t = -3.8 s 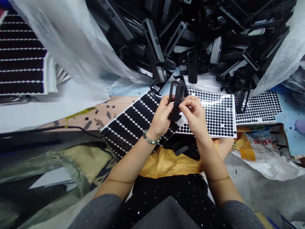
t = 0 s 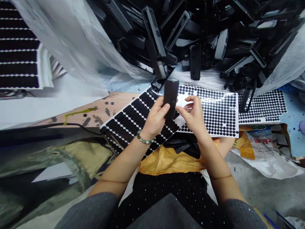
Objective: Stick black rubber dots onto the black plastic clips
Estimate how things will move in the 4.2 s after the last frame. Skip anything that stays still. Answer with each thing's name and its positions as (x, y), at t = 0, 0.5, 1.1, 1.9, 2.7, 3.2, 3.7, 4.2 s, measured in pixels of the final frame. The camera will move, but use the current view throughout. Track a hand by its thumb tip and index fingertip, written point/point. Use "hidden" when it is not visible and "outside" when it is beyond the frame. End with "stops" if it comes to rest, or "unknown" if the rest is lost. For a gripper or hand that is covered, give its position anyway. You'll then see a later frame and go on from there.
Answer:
black plastic clip: (170, 99) (162, 99) (171, 110) (172, 112) (177, 125) (176, 123) (194, 146) hidden
black plastic clip: (195, 62) (195, 62) (195, 62) (195, 62) (195, 62) (195, 62) (195, 62) (181, 75)
left hand: (169, 104)/(170, 99) (164, 102)/(165, 96) (175, 115)/(169, 103) (179, 119)/(168, 106) (181, 122)/(186, 116) (186, 121)/(175, 122) (194, 146)/(194, 141) (185, 79)/(185, 74)
right hand: (173, 108)/(181, 104) (182, 111)/(184, 110) (189, 109)/(191, 112) (187, 109)/(189, 111) (190, 116)/(185, 110) (187, 115)/(197, 103) (200, 94)/(196, 90) (189, 93)/(187, 84)

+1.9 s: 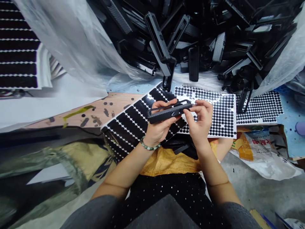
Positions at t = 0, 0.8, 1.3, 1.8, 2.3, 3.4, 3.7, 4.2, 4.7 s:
black plastic clip: (170, 112) (174, 123) (175, 120) (191, 143) hidden hidden hidden hidden hidden
black plastic clip: (193, 64) (193, 64) (193, 64) (193, 64) (179, 76) (174, 106) (175, 107) (171, 106) (177, 113)
left hand: (177, 119)/(166, 106) (179, 122)/(184, 116) (184, 121)/(173, 122) (192, 146)/(192, 141) (183, 80)/(183, 75) (175, 105)/(176, 104) (177, 107)/(177, 104) (172, 102)/(171, 101) (178, 111)/(180, 107)
right hand: (185, 109)/(187, 111) (188, 116)/(183, 111) (185, 115)/(195, 103) (198, 94)/(195, 91) (188, 94)/(186, 85) (184, 104)/(186, 105) (177, 108)/(178, 111) (181, 111)/(183, 111) (186, 105)/(188, 110)

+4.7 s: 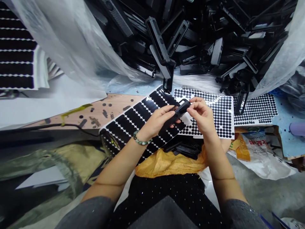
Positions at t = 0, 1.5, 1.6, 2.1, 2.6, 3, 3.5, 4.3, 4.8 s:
black plastic clip: (160, 62) (161, 62) (158, 56) (168, 97) (170, 103) (172, 105) (173, 105) (163, 105) (166, 111)
left hand: (177, 112)/(180, 109) (166, 64)/(155, 51) (165, 62)/(156, 53) (167, 99)/(170, 93) (171, 104)/(172, 102) (173, 106)/(173, 104) (174, 108)/(174, 105) (168, 106)/(164, 97) (173, 117)/(163, 106)
right hand: (186, 106)/(187, 111) (194, 102)/(191, 103) (191, 100)/(189, 101) (185, 100)/(188, 100) (179, 103)/(186, 103) (177, 105)/(183, 104) (175, 107)/(178, 111) (181, 108)/(183, 110) (178, 109)/(182, 114)

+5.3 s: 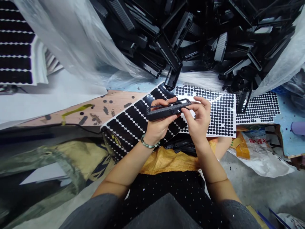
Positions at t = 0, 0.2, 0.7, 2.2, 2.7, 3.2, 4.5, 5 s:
black plastic clip: (169, 110) (167, 109) (181, 140) hidden hidden hidden hidden hidden
black plastic clip: (173, 76) (173, 76) (173, 77) (170, 98) (163, 102) (167, 108) hidden hidden
black plastic clip: (168, 52) (168, 52) (168, 52) (168, 52) (168, 52) (168, 52) hidden (174, 100)
left hand: (178, 117)/(166, 106) (175, 115)/(164, 104) (175, 86)/(173, 79) (169, 104)/(169, 99) (172, 108)/(165, 95) (177, 113)/(166, 102) unknown
right hand: (182, 107)/(183, 108) (178, 108)/(192, 89) (197, 111)/(192, 109) (176, 104)/(184, 101) (187, 103)/(188, 107) (181, 105)/(184, 111) (195, 100)/(193, 100) (178, 102)/(181, 105)

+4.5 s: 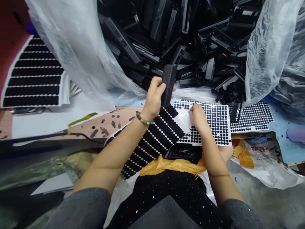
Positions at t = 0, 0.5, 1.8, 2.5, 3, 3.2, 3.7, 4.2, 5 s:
black plastic clip: hidden (168, 115) (164, 118) (165, 119) (181, 143) (183, 156) hidden hidden hidden
black plastic clip: (147, 83) (147, 83) (147, 83) (147, 83) (147, 83) (153, 86) (162, 108) (168, 114) (169, 114)
right hand: (190, 111)/(189, 111) (172, 116)/(176, 118) (179, 114)/(183, 120) (180, 115)/(184, 109) (188, 124)/(184, 120) (194, 121)/(190, 120) (188, 109)/(186, 109) (172, 114)/(175, 117) (171, 115)/(175, 118)

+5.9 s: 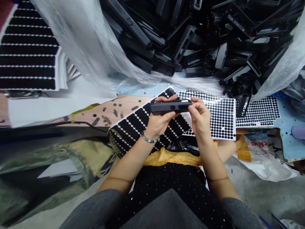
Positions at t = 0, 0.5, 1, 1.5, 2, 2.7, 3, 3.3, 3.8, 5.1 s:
black plastic clip: (171, 107) (172, 108) (171, 108) (191, 148) hidden hidden hidden hidden hidden hidden
black plastic clip: (163, 66) (163, 66) (163, 66) (164, 66) (167, 74) (174, 105) (175, 106) (163, 99) (169, 102) (169, 110)
left hand: (176, 112)/(166, 102) (177, 114)/(167, 103) (177, 115)/(167, 104) (164, 80)/(169, 70) (165, 66)/(173, 69) (173, 100)/(176, 99) (174, 103)/(176, 102) (163, 95)/(166, 95) (169, 97)/(172, 97) (177, 117)/(164, 106)
right hand: (186, 104)/(188, 109) (187, 106)/(188, 111) (187, 107)/(195, 97) (195, 116)/(191, 110) (191, 100)/(189, 100) (177, 105)/(178, 109) (176, 108)/(180, 109) (178, 101)/(181, 100) (186, 98)/(190, 104) (188, 106)/(192, 102)

